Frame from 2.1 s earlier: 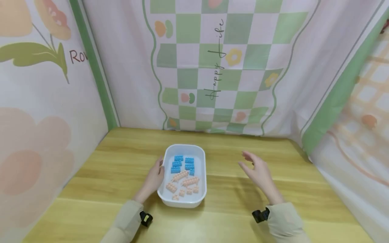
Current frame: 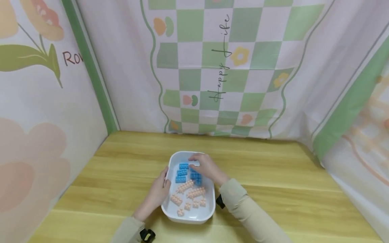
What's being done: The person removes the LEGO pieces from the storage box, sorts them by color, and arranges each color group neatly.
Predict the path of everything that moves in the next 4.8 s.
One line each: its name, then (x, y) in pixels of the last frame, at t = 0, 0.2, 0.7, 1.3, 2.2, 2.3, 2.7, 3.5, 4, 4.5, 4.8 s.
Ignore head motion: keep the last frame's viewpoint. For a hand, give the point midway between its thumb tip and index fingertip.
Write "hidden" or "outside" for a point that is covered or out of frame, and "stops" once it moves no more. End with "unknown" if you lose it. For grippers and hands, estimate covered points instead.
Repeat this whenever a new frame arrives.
blue 2x4 LEGO brick: (184, 166) (184, 166) (183, 167) (186, 167) (187, 159) (190, 158) (209, 156) (232, 166) (234, 173) stops
right hand: (196, 163) (196, 164) (193, 168) (195, 168) (197, 160) (200, 159) (219, 157) (243, 167) (244, 174) (244, 174) (242, 171)

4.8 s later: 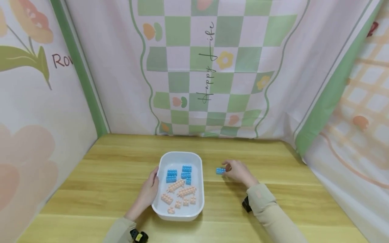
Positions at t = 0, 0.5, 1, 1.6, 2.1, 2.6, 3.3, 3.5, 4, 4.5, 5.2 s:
blue 2x4 LEGO brick: (172, 173) (172, 173) (172, 173) (175, 173) (175, 172) (175, 169) (183, 164) (187, 162) (205, 160) (228, 163) (235, 167)
right hand: (230, 169) (207, 159) (185, 169) (183, 172) (184, 171) (184, 168) (192, 163) (197, 162) (216, 160) (239, 162) (246, 167)

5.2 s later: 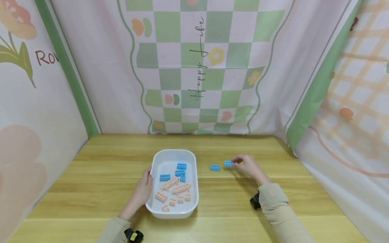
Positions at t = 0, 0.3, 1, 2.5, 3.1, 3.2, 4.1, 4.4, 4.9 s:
right hand: (240, 162) (240, 164) (239, 166) (239, 166) (234, 155) (231, 154) (202, 152) (193, 155) (182, 162)

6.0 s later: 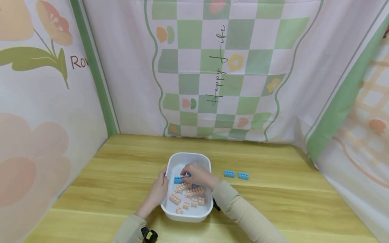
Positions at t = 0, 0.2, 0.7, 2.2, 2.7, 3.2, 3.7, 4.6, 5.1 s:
blue 2x4 LEGO brick: (179, 180) (179, 181) (179, 180) (193, 168) (209, 166) (225, 164) (240, 165) (258, 173) (259, 175)
right hand: (188, 179) (188, 179) (190, 180) (204, 167) (220, 165) (236, 164) (251, 165) (269, 172) (271, 173)

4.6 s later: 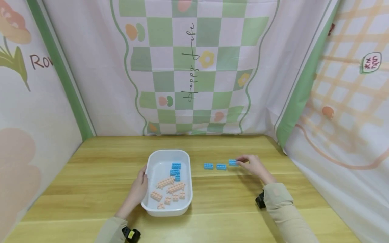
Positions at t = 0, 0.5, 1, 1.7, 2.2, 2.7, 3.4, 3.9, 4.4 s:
right hand: (244, 161) (246, 162) (245, 163) (243, 164) (243, 165) (243, 162) (218, 152) (206, 151) (192, 154)

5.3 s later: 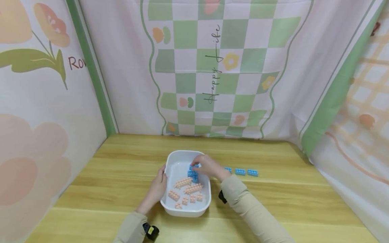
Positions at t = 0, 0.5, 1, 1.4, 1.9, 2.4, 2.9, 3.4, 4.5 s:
blue 2x4 LEGO brick: (193, 173) (193, 174) (192, 173) (192, 173) (187, 168) (190, 164) (197, 162) (207, 160) (241, 156)
right hand: (200, 168) (200, 171) (201, 173) (202, 173) (196, 168) (199, 164) (206, 162) (217, 160) (252, 156)

